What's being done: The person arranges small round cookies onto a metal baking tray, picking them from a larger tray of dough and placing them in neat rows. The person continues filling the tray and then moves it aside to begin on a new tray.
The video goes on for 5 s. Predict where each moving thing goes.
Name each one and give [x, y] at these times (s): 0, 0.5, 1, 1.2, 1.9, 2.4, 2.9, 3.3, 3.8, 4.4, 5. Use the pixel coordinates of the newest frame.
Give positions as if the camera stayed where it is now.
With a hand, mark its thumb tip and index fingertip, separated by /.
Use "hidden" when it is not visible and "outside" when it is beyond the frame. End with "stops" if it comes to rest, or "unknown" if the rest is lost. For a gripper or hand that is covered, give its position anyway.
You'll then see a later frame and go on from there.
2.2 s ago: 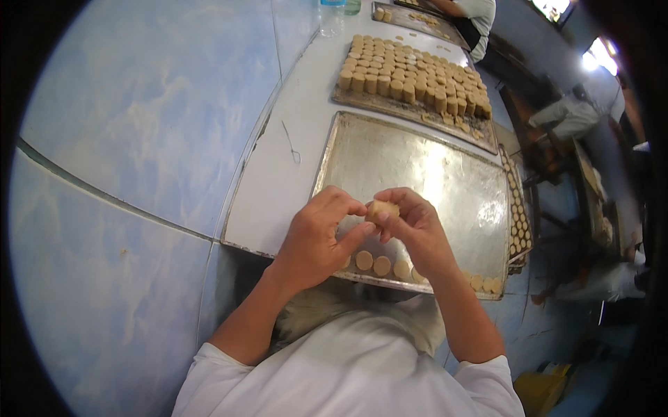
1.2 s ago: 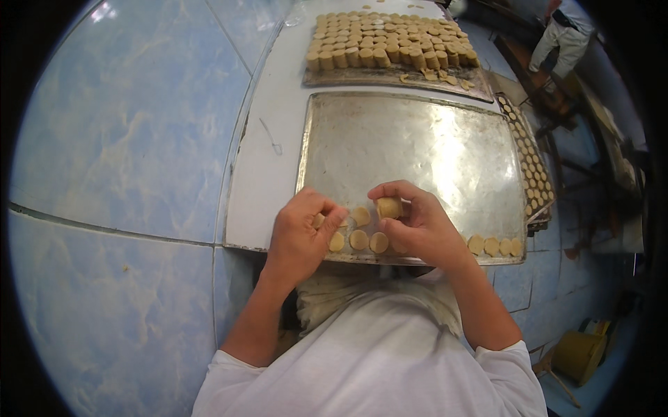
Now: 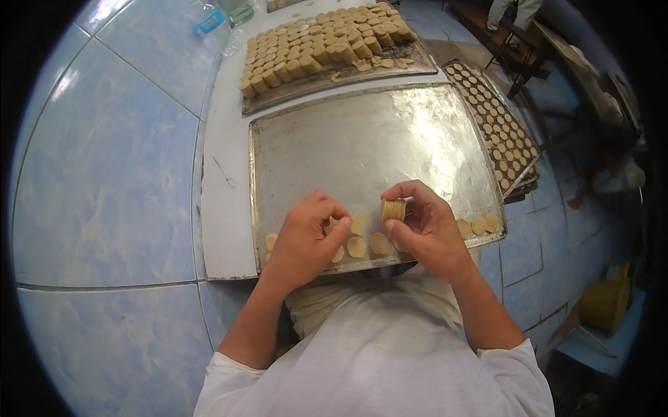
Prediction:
stack of round cookie dough slices: [394, 211] [411, 221] [436, 220] [441, 222] [453, 221] [470, 223] [480, 212] [488, 202] [504, 202] [487, 180] [465, 186]
left hand: [344, 218]/[339, 218] [373, 218]/[368, 217] [403, 220]/[396, 218] [426, 222]/[419, 221] [437, 220]/[431, 219] [448, 209]/[441, 209] [434, 201]/[428, 198] [478, 203]/[471, 202] [477, 191]/[468, 188] [477, 181]/[464, 178] [456, 183]/[446, 181]
right hand: [388, 224]/[387, 202] [405, 229]/[404, 214] [429, 232]/[429, 215] [437, 231]/[437, 212] [451, 228]/[449, 212] [464, 218]/[466, 210] [462, 205]/[464, 193] [484, 212]/[484, 191] [503, 210]/[505, 191] [488, 187]/[491, 188] [465, 189]/[470, 190]

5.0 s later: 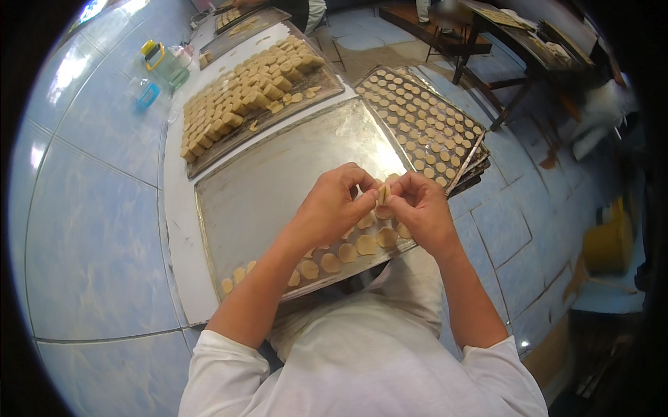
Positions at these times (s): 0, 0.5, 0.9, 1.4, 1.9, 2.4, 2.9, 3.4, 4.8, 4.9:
stack of round cookie dough slices: [384, 194] [369, 200] [342, 215] hidden hidden hidden hidden hidden hidden hidden
stack of round cookie dough slices: hidden hidden hidden hidden hidden [244, 121] [251, 126] [277, 211] [317, 224] [318, 225]
left hand: [373, 195]/[366, 194] [345, 202]/[336, 202] [339, 217]/[330, 217] [204, 178]/[205, 182] [208, 178]/[208, 180] [210, 179]/[210, 180] [212, 178]/[211, 178] [259, 219]/[262, 218] [300, 227]/[299, 227] [297, 227]/[296, 228]
right hand: [385, 197]/[390, 197] [367, 207]/[370, 206] [353, 219]/[353, 212] [351, 143]/[338, 139] [297, 90]/[295, 71] [244, 125]/[240, 108] [242, 128]/[245, 118] [271, 206]/[272, 197] [311, 225]/[311, 214] [312, 224]/[311, 214]

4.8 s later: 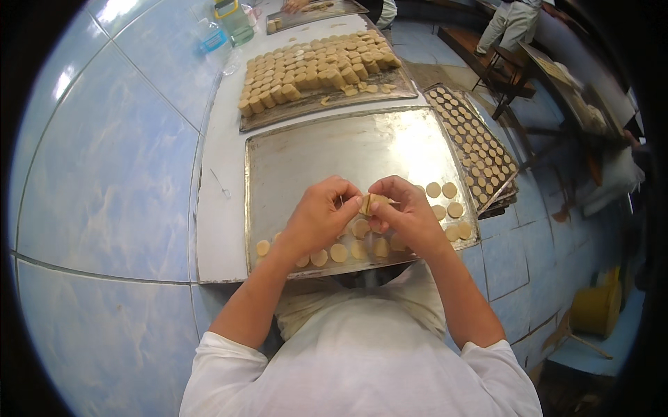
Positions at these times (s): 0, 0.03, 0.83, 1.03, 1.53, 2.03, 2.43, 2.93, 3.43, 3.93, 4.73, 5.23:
stack of round cookie dough slices: [376, 204] [375, 206] [337, 209] [335, 204] [315, 211] [307, 204] [295, 210] [273, 210] [285, 193] [302, 191] [330, 184] [335, 184]
left hand: [361, 203]/[356, 204] [357, 203]/[352, 204] [323, 209]/[319, 209] [305, 209]/[297, 212] [288, 211]/[289, 214] [288, 213]/[283, 213] [275, 216]/[270, 219] [263, 212]/[263, 219] [273, 193]/[271, 197] [290, 192]/[287, 195] [298, 183]/[298, 188] [299, 187]/[294, 187]
right hand: [371, 204]/[370, 194] [371, 204]/[370, 195] [337, 209]/[334, 199] [330, 208]/[328, 196] [303, 212]/[308, 211] [304, 207]/[304, 196] [289, 213]/[291, 205] [272, 210]/[274, 202] [283, 193]/[288, 186] [302, 192]/[310, 192] [328, 183]/[331, 182] [331, 183]/[338, 185]

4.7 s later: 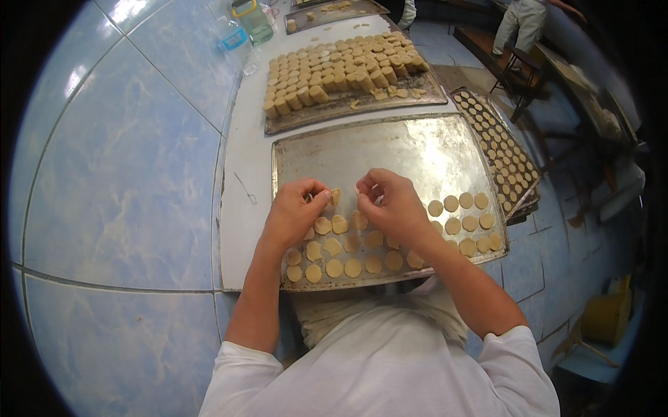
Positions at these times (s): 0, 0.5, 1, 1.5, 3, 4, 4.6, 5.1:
stack of round cookie dough slices: hidden hidden hidden hidden [362, 155] [407, 182] [414, 176] [431, 183]
left hand: [329, 194]/[328, 198] [330, 197]/[324, 197] [311, 203]/[306, 203] [302, 138]/[301, 134] [345, 160]/[344, 161] [369, 191]/[357, 188] [409, 169]/[402, 176] [410, 175]/[403, 179]
right hand: [360, 194]/[363, 193] [363, 195]/[370, 197] [359, 191]/[359, 190] [355, 202]/[350, 207] [353, 157]/[353, 149] [402, 181]/[401, 177] [415, 180]/[413, 185] [435, 181]/[433, 185]

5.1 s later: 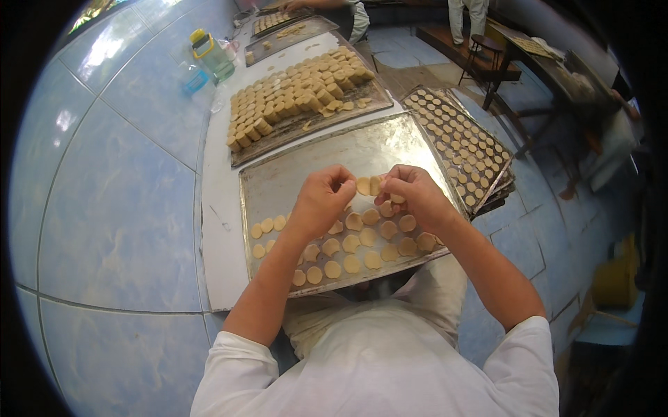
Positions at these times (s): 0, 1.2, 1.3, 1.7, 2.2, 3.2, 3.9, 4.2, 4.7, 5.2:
stack of round cookie dough slices: [379, 186] [395, 187] [400, 185] [410, 180] [419, 174] [435, 162] [419, 156] [418, 152] [416, 146] [406, 162]
left hand: [356, 183]/[352, 188] [386, 190]/[375, 191] [379, 189]/[368, 188] [388, 187]/[381, 181] [395, 178]/[389, 174] [429, 163]/[420, 167] [415, 151]/[411, 161] [399, 158]/[387, 158] [412, 147]/[403, 151] [384, 159]/[380, 164]
right hand: [382, 183]/[382, 188] [399, 185]/[400, 188] [403, 182]/[403, 186] [413, 178]/[414, 175] [415, 176]/[413, 166] [437, 163]/[433, 156] [416, 152]/[417, 160] [422, 149]/[425, 149] [414, 148]/[410, 139] [402, 158]/[400, 160]

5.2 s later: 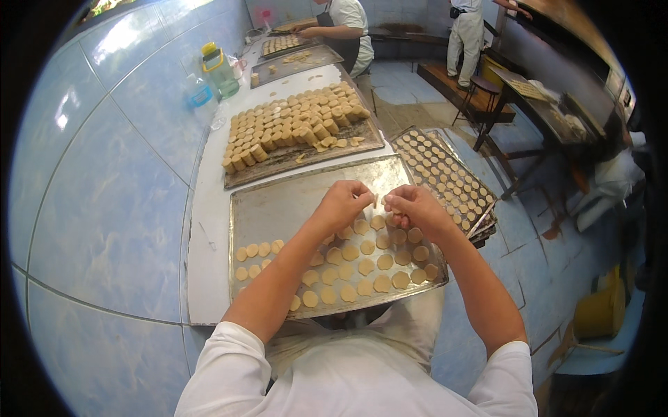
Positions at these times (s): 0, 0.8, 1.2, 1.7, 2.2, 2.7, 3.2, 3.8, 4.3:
stack of round cookie dough slices: [390, 203] [369, 195] [371, 203] [347, 207] [353, 213] [331, 217] hidden hidden hidden
left hand: [370, 198]/[366, 202] [364, 197]/[360, 199] [339, 210]/[333, 211] [323, 200]/[328, 204] [342, 215]/[338, 219] [321, 217]/[316, 218] [303, 219]/[300, 221] [242, 186]/[241, 184] [253, 190]/[250, 187]
right hand: [387, 199]/[385, 200] [368, 201]/[367, 186] [367, 207]/[366, 193] [348, 206]/[352, 202] [351, 217]/[353, 215] [336, 212]/[337, 217] [312, 204]/[307, 215] [284, 149]/[283, 136] [280, 154]/[283, 139]

